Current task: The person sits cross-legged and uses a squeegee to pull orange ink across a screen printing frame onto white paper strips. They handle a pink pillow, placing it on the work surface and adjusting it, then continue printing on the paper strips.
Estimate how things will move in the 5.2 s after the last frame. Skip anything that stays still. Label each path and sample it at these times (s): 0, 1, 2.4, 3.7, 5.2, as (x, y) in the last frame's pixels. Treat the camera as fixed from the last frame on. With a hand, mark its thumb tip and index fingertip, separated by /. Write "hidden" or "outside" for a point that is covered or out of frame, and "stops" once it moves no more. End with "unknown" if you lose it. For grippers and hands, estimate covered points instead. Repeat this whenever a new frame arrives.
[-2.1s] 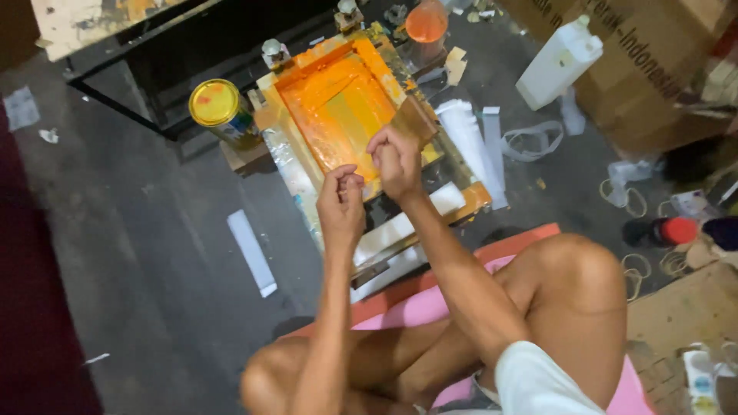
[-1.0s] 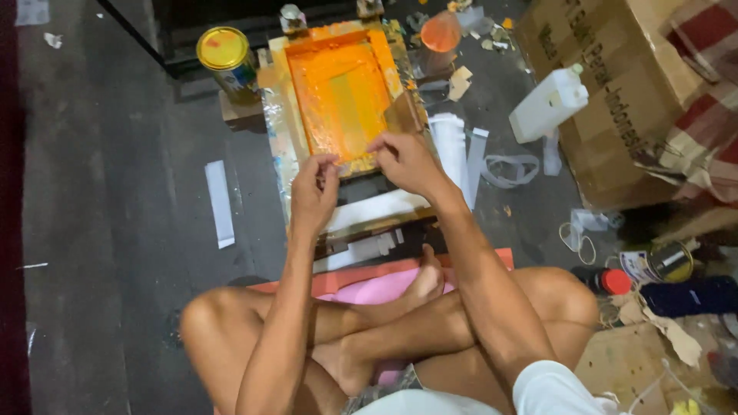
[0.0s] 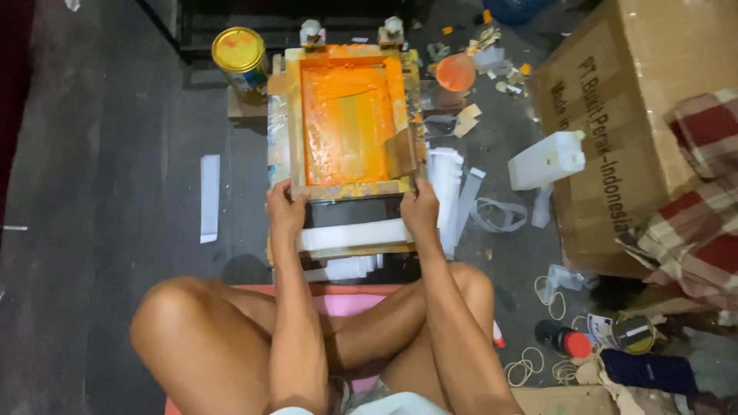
wooden screen printing frame with orange ink: (352, 121) (352, 121) (348, 101) (349, 122) (348, 124)
translucent white paper strip: hidden hidden (351, 182) (351, 177) (218, 196)
left hand: (309, 195)/(293, 182) (305, 199)/(289, 181) (287, 159)/(271, 140) (302, 201)/(288, 185) (218, 218)/(210, 214)
right hand: (410, 194)/(414, 177) (414, 186)/(408, 183) (405, 190)/(400, 181) (386, 173)/(387, 168) (231, 223)/(231, 218)

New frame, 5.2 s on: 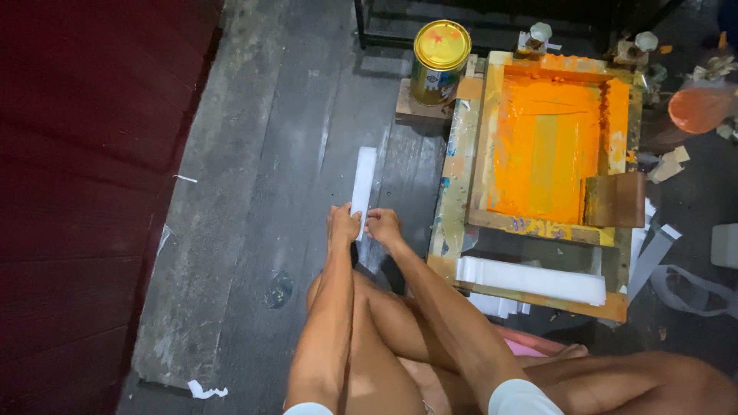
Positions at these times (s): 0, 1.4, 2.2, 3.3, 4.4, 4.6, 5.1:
translucent white paper strip: hidden (547, 288) (553, 290) (547, 288) (583, 284) (571, 275) (584, 267)
left hand: (360, 213)/(350, 206) (529, 287)/(523, 265) (530, 265)/(525, 264) (523, 282)/(516, 279) (589, 282)/(588, 282) (534, 275)/(531, 271) (507, 256)/(515, 253)
right hand: (369, 221)/(368, 215) (607, 293)/(601, 277) (621, 282)/(613, 284) (597, 296)/(581, 281) (605, 276)/(597, 265) (638, 273)/(629, 262) (586, 280)/(567, 288)

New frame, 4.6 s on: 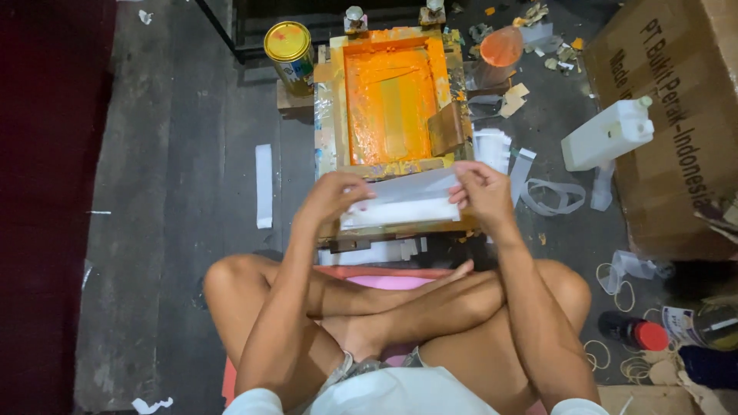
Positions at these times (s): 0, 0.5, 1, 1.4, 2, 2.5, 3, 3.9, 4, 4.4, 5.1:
translucent white paper strip: (409, 187) (416, 177) (382, 186) (372, 183) (390, 191) (398, 191) (394, 182) (406, 184) (400, 184) (364, 177) (342, 181)
left hand: (375, 192)/(375, 191) (354, 184)/(364, 181) (327, 189)/(336, 188) (325, 171)/(333, 181) (394, 194)/(397, 198) (348, 190)/(351, 191) (344, 188)/(341, 174) (368, 197)/(368, 193) (350, 195)/(349, 191) (312, 167)/(315, 169) (302, 171)/(305, 174)
right hand: (456, 170)/(452, 166) (417, 185)/(410, 198) (431, 176)/(429, 185) (420, 195)/(418, 196) (394, 180)/(391, 177) (455, 166)/(449, 170) (446, 174)/(455, 154) (449, 169)/(455, 160) (452, 167)/(459, 159) (411, 175)/(416, 165) (385, 180)/(381, 179)

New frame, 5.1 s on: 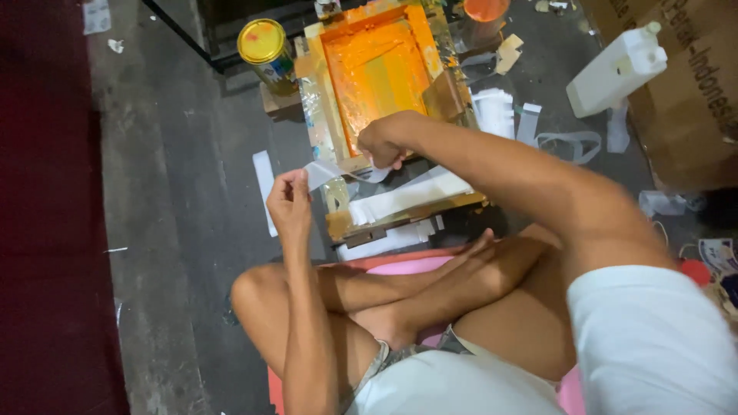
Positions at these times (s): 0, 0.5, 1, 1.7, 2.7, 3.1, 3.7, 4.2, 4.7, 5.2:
translucent white paper strip: (346, 174) (391, 193) (402, 196) (355, 169) (410, 204) (408, 183) (406, 173) (407, 172) (415, 176) (421, 172)
left hand: (303, 172)/(307, 174) (347, 179)/(352, 181) (348, 184)/(354, 185) (308, 170)/(314, 169) (358, 197)/(362, 194) (351, 185)/(357, 183) (342, 184)/(350, 178) (349, 191)/(351, 175) (344, 185)/(331, 170) (337, 163)/(334, 155)
right hand: (389, 164)/(385, 164) (443, 200)/(435, 198) (460, 203)/(455, 202) (402, 161)/(403, 160) (465, 212)/(453, 211) (469, 166)/(460, 159) (468, 160)/(461, 159) (461, 164)/(462, 142) (469, 163)/(463, 154) (486, 155)/(469, 149)

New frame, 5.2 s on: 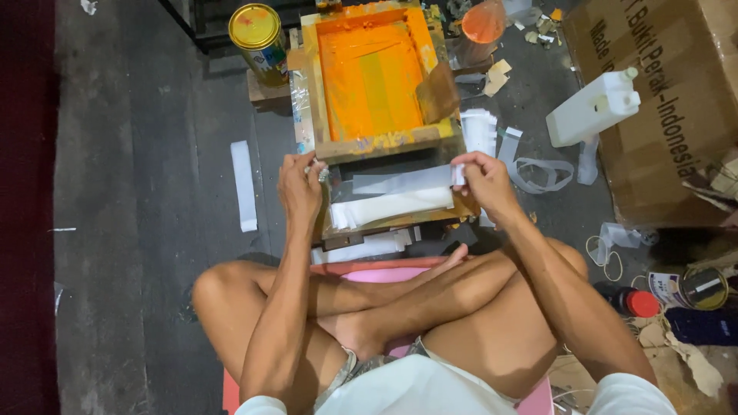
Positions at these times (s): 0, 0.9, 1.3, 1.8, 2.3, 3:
wooden screen printing frame with orange ink: (375, 81) (371, 41) (373, 38) (370, 43) (375, 84) (375, 85)
wooden squeegee: (438, 92) (438, 92) (438, 92) (438, 92) (438, 92) (394, 92)
translucent white paper strip: (404, 181) (377, 139) (383, 129) (380, 131) hidden hidden
left hand: (319, 162)/(317, 153) (296, 97)/(296, 93) (296, 95)/(296, 92) (299, 102)/(297, 99) (326, 172)/(320, 164) (347, 121)/(337, 102)
right hand: (468, 172)/(452, 163) (404, 181)/(395, 176) (400, 180)/(392, 171) (398, 174)/(389, 168) (441, 149)/(424, 141) (407, 101)/(397, 88)

